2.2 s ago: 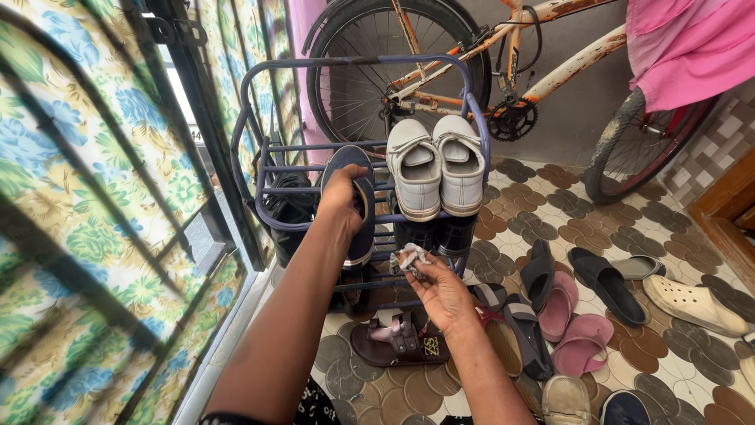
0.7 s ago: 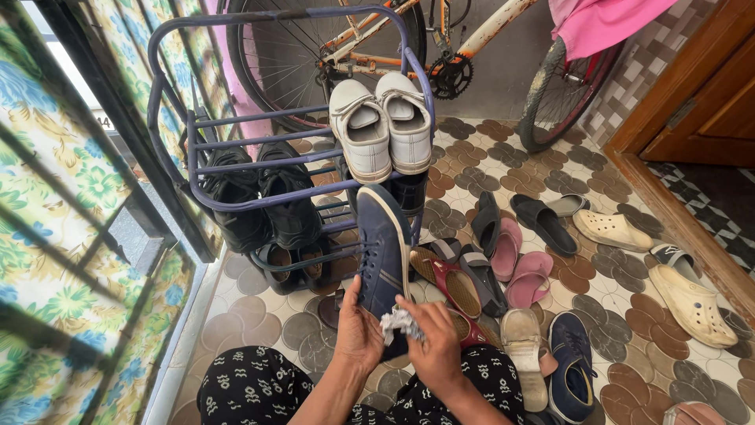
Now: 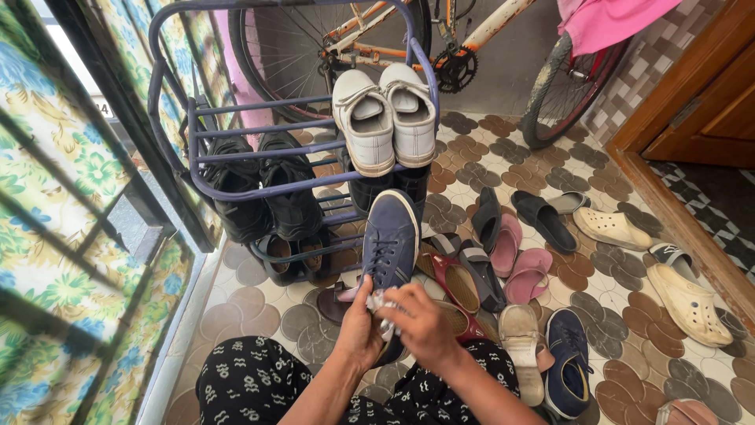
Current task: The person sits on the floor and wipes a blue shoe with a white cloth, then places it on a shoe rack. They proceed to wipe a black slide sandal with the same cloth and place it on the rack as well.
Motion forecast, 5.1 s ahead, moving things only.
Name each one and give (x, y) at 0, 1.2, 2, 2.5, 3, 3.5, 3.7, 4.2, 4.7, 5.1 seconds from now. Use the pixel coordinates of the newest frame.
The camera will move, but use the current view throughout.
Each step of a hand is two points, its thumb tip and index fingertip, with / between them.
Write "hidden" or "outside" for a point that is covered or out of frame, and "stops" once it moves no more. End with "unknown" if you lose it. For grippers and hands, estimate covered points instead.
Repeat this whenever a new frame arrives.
crumpled white cloth: (382, 309) (404, 272) (422, 256) (394, 297) (442, 248) (400, 297) (443, 241) (398, 289) (428, 245) (444, 242)
left hand: (367, 274)/(391, 282) (370, 264)/(393, 270) (373, 262)/(392, 274) (370, 265)/(395, 275) (375, 279)/(385, 299) (400, 308)/(394, 285) (398, 308)/(398, 291) (392, 313)/(397, 301) (387, 306)/(393, 297) (378, 315)/(392, 286)
right hand: (398, 319)/(380, 311) (417, 273)/(409, 265) (425, 270)/(419, 263) (420, 293)/(411, 272) (437, 260)/(437, 238) (426, 288)/(403, 261) (445, 255)/(438, 224) (415, 277)/(405, 262) (420, 253)/(415, 231) (446, 249)/(434, 223)

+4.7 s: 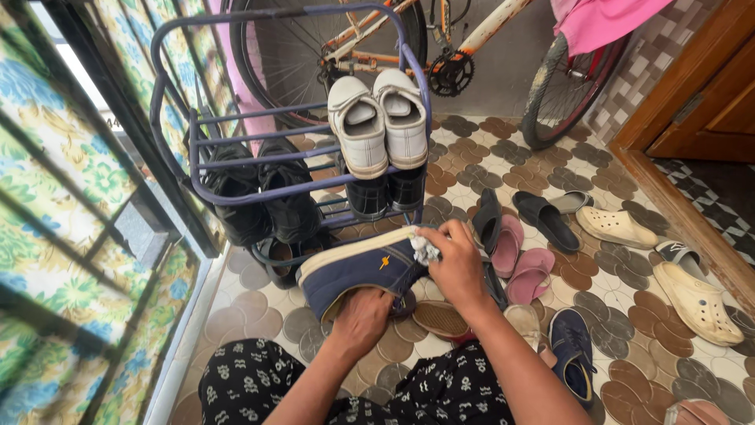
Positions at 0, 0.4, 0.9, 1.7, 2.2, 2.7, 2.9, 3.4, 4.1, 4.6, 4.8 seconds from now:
navy blue sneaker: (380, 269) (380, 267) (380, 261) (379, 264) (377, 267) (371, 260) (371, 260) (375, 262) (370, 272) (370, 268) (364, 275)
crumpled white cloth: (422, 247) (437, 243) (441, 255) (436, 243) (443, 234) (428, 225) (397, 265) (425, 232) (400, 231) (441, 220) (412, 233)
left hand: (385, 308)/(390, 299) (376, 317)/(388, 288) (376, 304)/(383, 284) (383, 309)/(383, 301) (390, 308)/(388, 301) (348, 274)/(363, 279) (339, 268)/(361, 272) (352, 269)/(368, 280) (361, 270)/(371, 293) (370, 276)/(373, 292) (388, 284)/(374, 300)
right hand: (415, 254)/(409, 233) (440, 250)/(427, 225) (451, 270)/(445, 238) (444, 254)/(438, 226) (446, 242)/(440, 214) (430, 244)/(426, 207) (407, 270)/(403, 232) (427, 241)/(427, 210) (410, 271)/(393, 227) (440, 232)/(431, 207) (430, 239)/(415, 218)

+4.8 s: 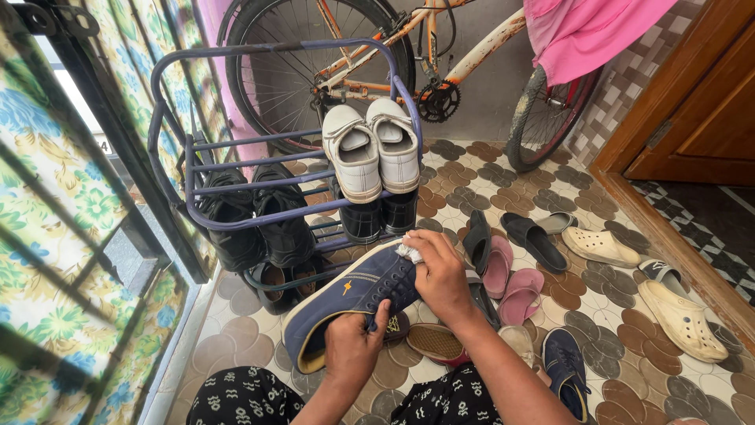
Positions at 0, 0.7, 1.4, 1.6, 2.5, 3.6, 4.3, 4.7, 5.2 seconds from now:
navy blue sneaker: (360, 293) (360, 289) (366, 281) (378, 293) (374, 281) (379, 253) (379, 269) (391, 296) (394, 266)
crumpled white cloth: (408, 251) (412, 250) (433, 239) (419, 253) (419, 255) (363, 299) (381, 309) (403, 268) (418, 308)
left hand: (384, 302)/(370, 318) (385, 301)/(373, 313) (356, 286)/(352, 307) (379, 297)/(369, 299) (346, 273)/(363, 291) (324, 258)/(371, 268) (353, 275)/(373, 273) (364, 282)/(382, 280) (369, 264)/(388, 260)
right hand: (425, 257)/(411, 236) (433, 254)/(415, 237) (451, 245)/(425, 232) (438, 252)/(411, 243) (434, 263)/(415, 243) (375, 299)/(353, 283) (399, 319)/(381, 295) (414, 281)/(398, 258) (431, 319)/(414, 294)

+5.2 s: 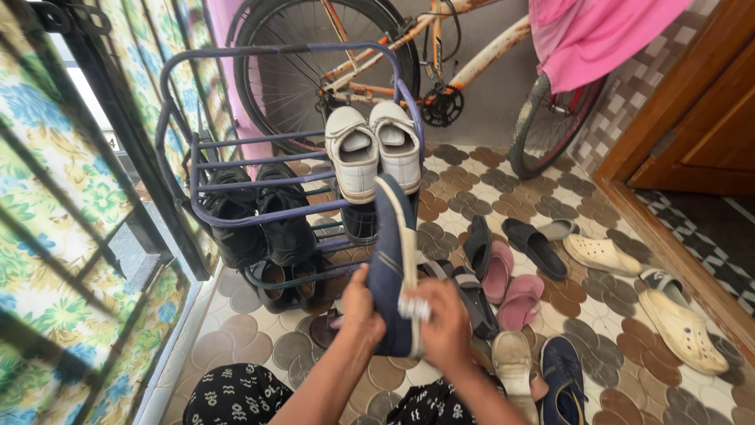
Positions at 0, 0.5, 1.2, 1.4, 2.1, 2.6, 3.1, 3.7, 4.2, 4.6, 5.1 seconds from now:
navy blue sneaker: (392, 267) (403, 270) (345, 155) (301, 186) (278, 199) (310, 225) (314, 232) (317, 242) (311, 238) stops
crumpled white cloth: (414, 307) (405, 249) (429, 305) (403, 313) (279, 185) (287, 185) (268, 186) (264, 178) (263, 167) (262, 172) (312, 213)
left hand: (367, 264)/(386, 261) (372, 258)/(389, 253) (343, 196)/(346, 181) (297, 207)/(292, 190) (290, 213)/(282, 193) (301, 214)/(278, 196) (294, 213)/(274, 197) (297, 221)/(279, 197) (305, 232)/(291, 200) (299, 224)/(279, 196) (290, 220)/(282, 199)
right hand: (427, 318)/(410, 294) (419, 260)/(399, 237) (442, 319)/(423, 296) (418, 321)/(398, 304) (293, 193)/(270, 177) (303, 185)/(275, 179) (289, 184)/(260, 183) (277, 181)/(254, 175) (278, 164)/(251, 164) (285, 171)/(255, 175) (322, 217)/(303, 205)

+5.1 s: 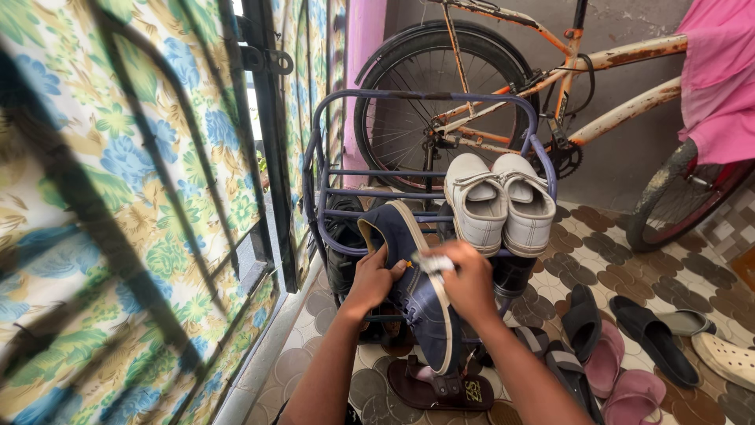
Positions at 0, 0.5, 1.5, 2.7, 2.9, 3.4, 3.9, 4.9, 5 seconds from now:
navy blue sneaker: (418, 283) (410, 285) (449, 322) (483, 309) (485, 313) (478, 317) (477, 314) (464, 373) (473, 386)
crumpled white cloth: (433, 263) (414, 244) (485, 360) (512, 329) (532, 314) (547, 328) (523, 340) (489, 365) (496, 352)
left hand: (403, 263)/(397, 240) (396, 261)/(391, 243) (455, 358)/(458, 319) (424, 317)/(448, 290) (423, 320)/(447, 288) (412, 319)/(440, 290) (414, 321)/(440, 292) (450, 308)/(462, 320) (473, 331)/(476, 318)
right hand: (440, 269)/(426, 254) (423, 247)/(406, 232) (507, 369)/(479, 337) (514, 345)/(517, 314) (537, 324)/(539, 293) (548, 326)/(555, 303) (520, 340)/(527, 322) (498, 367)/(493, 344) (503, 358)/(495, 333)

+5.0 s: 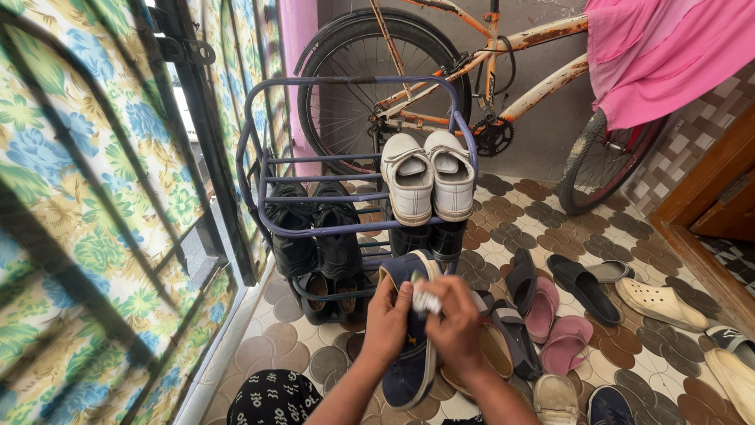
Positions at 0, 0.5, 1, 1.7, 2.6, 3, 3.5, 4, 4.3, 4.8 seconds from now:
navy blue sneaker: (410, 333) (402, 326) (395, 331) (391, 306) (398, 325) (399, 313) (403, 326) (423, 353) (414, 302) (407, 288)
crumpled white cloth: (425, 299) (419, 310) (415, 305) (445, 311) (427, 313) (409, 322) (431, 289) (433, 299) (425, 313) (432, 302)
left hand: (408, 285)/(412, 275) (388, 275)/(408, 292) (395, 286)/(407, 301) (333, 264)/(344, 282) (380, 271)/(395, 296) (385, 272)/(396, 298) (403, 275)/(405, 281) (407, 285)/(419, 295) (409, 273)/(422, 273) (412, 277)/(415, 279)
right hand: (433, 303)/(423, 282) (415, 309)/(416, 296) (412, 313)/(415, 297) (445, 308)/(441, 291) (437, 318)/(416, 313) (431, 324)/(408, 318) (428, 306)/(433, 276) (445, 310)/(433, 284) (440, 312)/(425, 292) (447, 307)/(430, 284)

